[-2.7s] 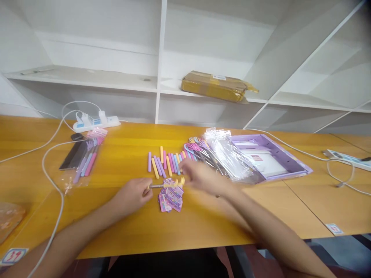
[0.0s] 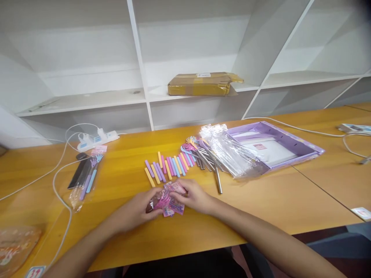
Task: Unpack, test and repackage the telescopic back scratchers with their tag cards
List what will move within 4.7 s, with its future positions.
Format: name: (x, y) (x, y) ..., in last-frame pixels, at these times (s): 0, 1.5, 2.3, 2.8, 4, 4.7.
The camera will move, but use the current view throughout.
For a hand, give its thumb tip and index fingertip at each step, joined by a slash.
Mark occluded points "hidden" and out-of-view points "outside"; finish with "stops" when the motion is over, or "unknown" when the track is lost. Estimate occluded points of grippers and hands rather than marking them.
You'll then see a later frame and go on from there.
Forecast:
back scratcher with pink claw: (154, 205) (154, 200) (163, 189) (181, 218) hidden hidden
pink handle grip: hidden (141, 207) (151, 199) (164, 211) (140, 172) (141, 172)
clear plastic sleeve: (159, 199) (167, 185) (211, 150) hidden hidden hidden
back scratcher with blue claw: (96, 168) (96, 168) (96, 168) (96, 168) (96, 168) (99, 161)
pink printed tag card: (176, 188) (185, 202) stops
left hand: (161, 210)/(167, 197) (157, 212)/(151, 216) (160, 203)/(156, 205) (158, 208)/(158, 213) (139, 176)/(133, 164) (102, 169)/(96, 163)
right hand: (171, 193)/(174, 193) (192, 160)/(193, 167) (203, 150)/(209, 146) (159, 215)/(177, 221) unknown

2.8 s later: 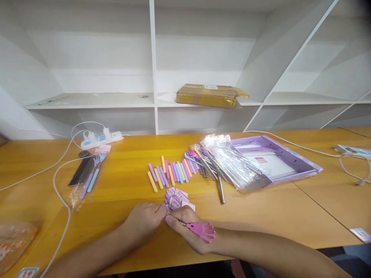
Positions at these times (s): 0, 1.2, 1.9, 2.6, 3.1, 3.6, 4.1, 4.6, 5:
pink handle grip: (168, 217) (139, 177) (144, 176) stops
back scratcher with blue claw: (98, 168) (98, 168) (103, 161) (157, 196) (153, 222) (146, 215) (179, 206) (171, 217) (169, 195)
blue handle grip: (93, 180) (93, 180) hidden hidden (127, 245) (124, 236) (164, 215) (156, 222) (157, 206)
clear plastic sleeve: (96, 173) (96, 173) (99, 166) (159, 195) (147, 227) (143, 219) (198, 194) (294, 144) (224, 159)
pink printed tag card: hidden (102, 152) (104, 153) (178, 194) (180, 193) (196, 184) hidden hidden hidden
left hand: (162, 213)/(161, 219) (143, 179)/(137, 166) (105, 169)/(100, 162) (152, 198)/(161, 189) (171, 217)/(174, 197) (164, 206)/(166, 192) (166, 232)/(166, 232) (168, 233)/(172, 233) (171, 210)/(168, 213)

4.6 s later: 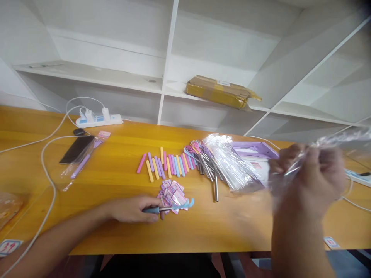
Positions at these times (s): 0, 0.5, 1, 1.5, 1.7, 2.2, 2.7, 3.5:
back scratcher with blue claw: (169, 208) (167, 185) (189, 216) (240, 160) (210, 155) (215, 155) stops
blue handle grip: (151, 210) (154, 194) (158, 202) (143, 168) stops
clear plastic sleeve: (316, 151) (226, 157) hidden hidden hidden hidden hidden hidden
back scratcher with purple claw: (89, 154) (89, 154) (89, 154) (89, 154) (99, 158) (127, 166) (147, 204) (138, 203)
purple handle grip: (79, 168) (79, 168) (79, 168) (79, 168) (85, 168) (104, 170) (107, 184) (115, 219)
clear plastic sleeve: (84, 161) (84, 161) (84, 161) (84, 161) (82, 159) (123, 167) (143, 203) (136, 206)
pink printed tag card: (104, 135) (104, 135) (104, 135) (104, 135) (104, 135) (133, 159) (168, 187) (168, 186)
left hand: (161, 222)/(164, 221) (166, 200)/(161, 202) (149, 193)/(148, 198) (129, 159)/(129, 151) (103, 152)/(97, 142) (131, 167)/(135, 158) (166, 216)/(164, 202) (161, 201)/(168, 187)
right hand: (280, 149)/(279, 155) (211, 152)/(216, 153) (183, 205)/(194, 222) (228, 152)/(246, 162) (206, 152)/(213, 156) (188, 173)/(190, 164) (166, 197)/(167, 186) (177, 187)/(173, 185)

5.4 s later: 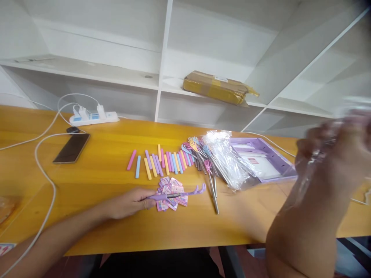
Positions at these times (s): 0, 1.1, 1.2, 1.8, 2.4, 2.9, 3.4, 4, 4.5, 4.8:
back scratcher with purple claw: (176, 195) (174, 212) (175, 214) (190, 195) (199, 216) (217, 238) (228, 232) (209, 256) (220, 253) (215, 262)
purple handle grip: (157, 198) (153, 203) (154, 204) (145, 190) (149, 192) (159, 200) (166, 200) (161, 218) (169, 225) (173, 229)
clear plastic sleeve: (322, 154) (231, 157) hidden hidden hidden hidden hidden hidden hidden hidden
left hand: (158, 202)/(162, 207) (150, 193)/(147, 201) (150, 192)/(147, 199) (143, 184)/(141, 193) (147, 180)/(141, 190) (157, 183)/(151, 193) (163, 190)/(157, 198) (161, 197)/(155, 209) (167, 215)/(163, 223) (178, 215)/(168, 224)
right hand: (309, 120)/(300, 121) (159, 205)/(171, 217) (163, 207)/(174, 219) (175, 182)/(176, 201) (156, 194)/(169, 209) (171, 206)/(182, 222) (180, 202)/(188, 218) (176, 231)/(178, 236) (189, 255)/(196, 253) outside/(201, 259)

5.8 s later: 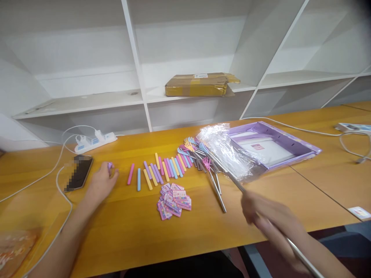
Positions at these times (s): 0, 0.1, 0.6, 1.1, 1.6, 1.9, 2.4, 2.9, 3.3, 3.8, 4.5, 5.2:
back scratcher with purple claw: (281, 222) (286, 218) (176, 198) (167, 185) (162, 188) (200, 149) (211, 164) (211, 163) (212, 163) (204, 147) (189, 175) (183, 177)
purple handle grip: (110, 166) (112, 167) (132, 172) (132, 172) (132, 172) (132, 172) (132, 172) (132, 172) (131, 171) (127, 170) (147, 185) (149, 189)
left hand: (116, 170)/(112, 171) (116, 171)/(114, 167) (139, 186)/(144, 178) (121, 173)/(126, 183) (140, 176)/(142, 185) (123, 162)/(123, 160) (128, 171)/(133, 167) (130, 170)/(133, 167) (134, 170)/(130, 171) (129, 172)/(127, 174) (148, 187)/(154, 183) (147, 191)/(155, 187)

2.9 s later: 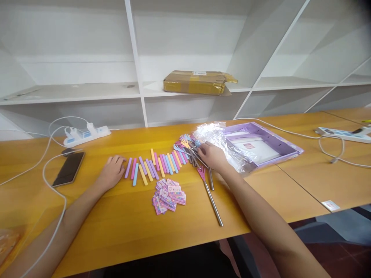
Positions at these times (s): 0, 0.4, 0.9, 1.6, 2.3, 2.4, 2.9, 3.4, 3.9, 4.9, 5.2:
back scratcher with purple claw: (206, 160) (207, 159) (201, 144) (186, 170) (179, 172) (179, 172) (174, 168) (167, 169) (164, 175) (165, 183) (165, 185)
purple handle grip: (128, 168) (127, 165) (122, 165) (144, 180) (146, 184) (146, 185) (140, 179) (136, 178) (134, 183) (140, 190) (143, 192)
left hand: (124, 165)/(128, 162) (129, 165)/(125, 166) (124, 167)/(121, 169) (143, 182)/(150, 178) (143, 186)/(151, 182) (144, 187)/(152, 182) (139, 179)/(145, 175) (140, 179)/(141, 175) (140, 182)/(140, 180) (146, 189)/(148, 187) (148, 191)/(150, 189)
right hand: (198, 148)/(201, 152) (196, 150)/(199, 153) (199, 144)/(201, 147) (184, 165)/(183, 167) (180, 172)/(177, 172) (180, 170)/(176, 172) (186, 166)/(176, 167) (186, 159)/(183, 162) (181, 166)/(179, 170) (176, 174)/(176, 180) (175, 176)/(175, 182)

